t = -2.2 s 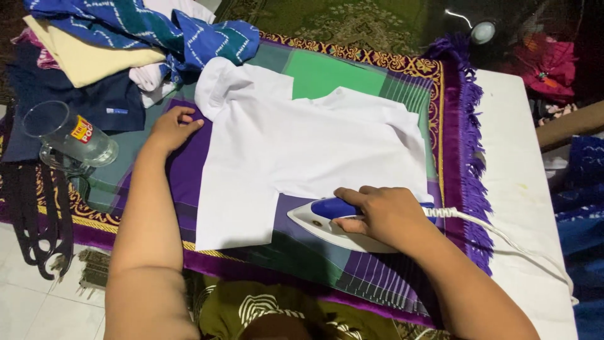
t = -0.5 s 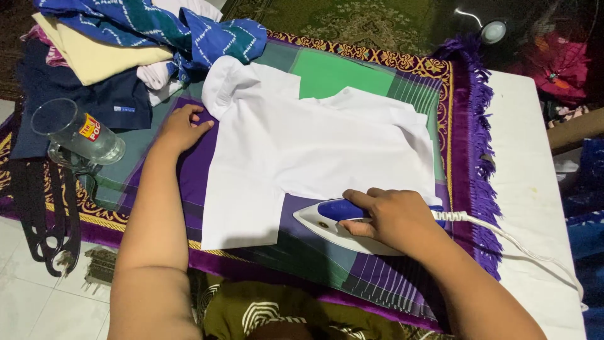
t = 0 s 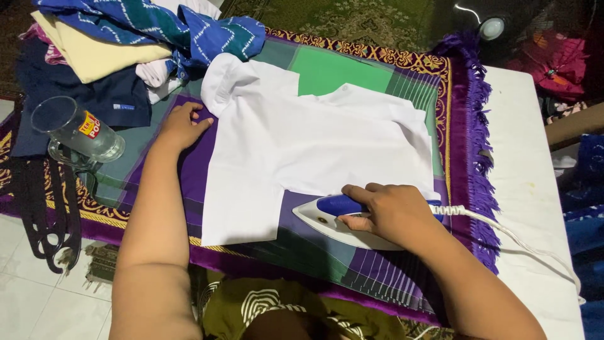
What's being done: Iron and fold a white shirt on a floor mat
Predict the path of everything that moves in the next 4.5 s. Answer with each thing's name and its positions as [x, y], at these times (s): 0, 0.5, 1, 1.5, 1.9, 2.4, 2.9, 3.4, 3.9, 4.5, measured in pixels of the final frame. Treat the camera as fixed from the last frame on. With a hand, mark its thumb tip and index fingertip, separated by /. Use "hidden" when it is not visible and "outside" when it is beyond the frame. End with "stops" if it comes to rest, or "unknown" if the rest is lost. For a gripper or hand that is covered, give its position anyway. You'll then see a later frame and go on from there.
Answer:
white short-sleeved shirt: [308, 144] [305, 145] [305, 145] [290, 134] [248, 128] [248, 132] [244, 127] [255, 123] [259, 122] [262, 121]
blue and white electric iron: [359, 219] [356, 220] [355, 220] [356, 223] [391, 208] [447, 158] [438, 112] stops
left hand: [211, 123]/[198, 109] [226, 123]/[214, 120] [234, 122]/[230, 108] [195, 89]/[202, 85] [111, 74]/[129, 64] [122, 80]/[140, 68] [124, 78]/[144, 67] [177, 92]/[173, 83] [183, 95]/[174, 84] [188, 96]/[180, 85]
right hand: [341, 222]/[344, 189] [337, 222]/[342, 191] [336, 221]/[342, 191] [337, 223]/[343, 192] [373, 204]/[380, 175] [431, 139]/[456, 123] [426, 90]/[450, 73] stops

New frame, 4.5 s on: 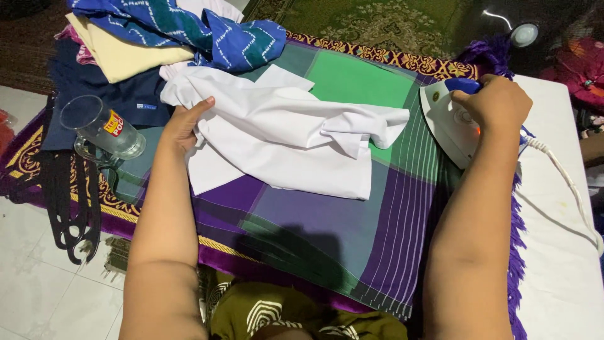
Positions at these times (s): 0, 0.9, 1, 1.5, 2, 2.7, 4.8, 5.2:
white short-sleeved shirt: [281, 128] [281, 130] [281, 130] [282, 130] [283, 129] [287, 132] [298, 83] [333, 85]
blue and white electric iron: [462, 119] [460, 120] [461, 120] [460, 119] [463, 118] [463, 119] hidden [464, 134]
left hand: [212, 101]/[205, 89] [216, 104]/[212, 93] [217, 104]/[214, 95] [219, 105]/[216, 98] [222, 106]/[218, 101] [240, 130]/[239, 119] [302, 154]/[277, 126] [242, 138]/[270, 122]

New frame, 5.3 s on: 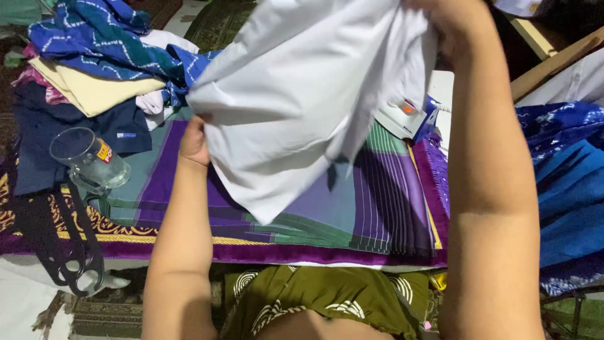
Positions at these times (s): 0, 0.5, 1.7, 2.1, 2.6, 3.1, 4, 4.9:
white short-sleeved shirt: [307, 94] [308, 159] [311, 141] [286, 32] [290, 99] [286, 144] [295, 138] [309, 141]
left hand: [204, 117]/[222, 106] [234, 138]/[225, 128] [248, 119]/[246, 119] [215, 27]/[207, 28] [222, 140]/[224, 135] [186, 205]/[196, 201] [297, 171]/[290, 147] [296, 173]/[283, 145]
right hand: [398, 19]/[403, 14] [347, 137]/[356, 111] [349, 110]/[347, 94] unknown

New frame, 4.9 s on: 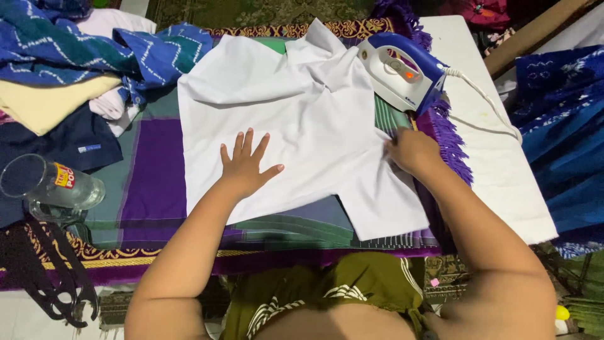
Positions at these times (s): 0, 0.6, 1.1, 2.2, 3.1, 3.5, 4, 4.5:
left hand: [283, 167]/[266, 134] [283, 165]/[266, 133] [283, 168]/[267, 135] [289, 173]/[284, 143] [348, 186]/[348, 170] [340, 183]/[340, 151] [335, 178]/[320, 133] [334, 178]/[320, 133]
right hand: [383, 146]/[397, 147] [375, 123]/[374, 121] [372, 125]/[384, 107] [392, 188]/[412, 168] [403, 170]/[416, 164] [383, 120]/[392, 127] [384, 146]/[396, 125] [388, 127]/[383, 130]

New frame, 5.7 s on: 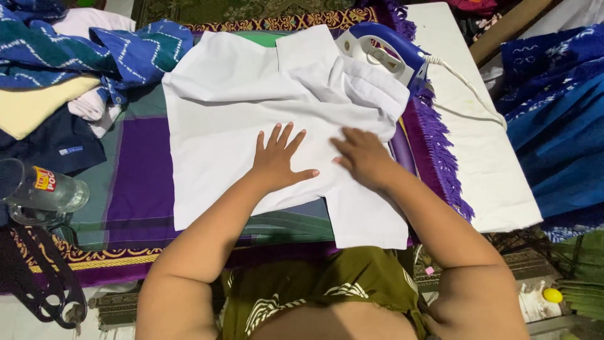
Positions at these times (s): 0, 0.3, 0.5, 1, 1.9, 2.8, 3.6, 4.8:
blue and white electric iron: [384, 57] [384, 57] [384, 57] [384, 57] [389, 52] [352, 144] [287, 148] [271, 150]
left hand: [317, 177]/[302, 132] [316, 176]/[302, 132] [317, 177]/[302, 132] [356, 193]/[351, 146] [371, 155]/[369, 128] [249, 148]/[232, 120] [194, 149]/[175, 139] [190, 150]/[186, 142]
right hand: [337, 164]/[333, 142] [385, 152]/[406, 148] [383, 157]/[396, 159] [358, 151]/[356, 136] [383, 45]/[404, 37] [349, 139]/[365, 111] [272, 145]/[297, 124] [254, 144]/[280, 122]

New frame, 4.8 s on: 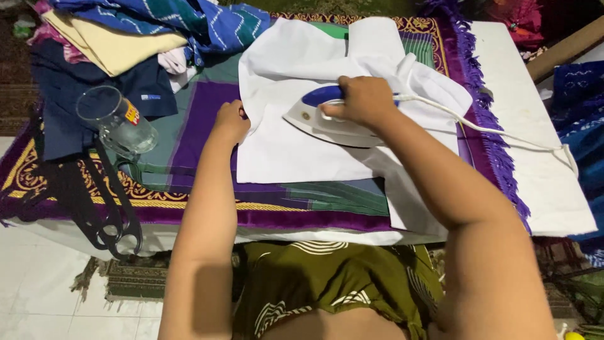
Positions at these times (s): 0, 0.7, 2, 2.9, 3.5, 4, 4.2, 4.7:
white short-sleeved shirt: [344, 109] [342, 114] [335, 98] stops
blue and white electric iron: [338, 117] [402, 128] [311, 119] [306, 128] [331, 122] [325, 127] [298, 122] [279, 105]
left hand: [246, 119]/[243, 111] [230, 109]/[232, 104] [201, 73]/[183, 68] [198, 79]/[182, 72] [225, 93]/[212, 80] [237, 107]/[226, 94] [232, 99]/[220, 86] [203, 77]/[181, 68]
right hand: [321, 111]/[346, 97] [396, 122]/[422, 109] [296, 121]/[311, 99] [293, 140]/[305, 115] [317, 128]/[340, 110] [311, 128]/[336, 110] [283, 121]/[307, 101] [259, 103]/[277, 83]

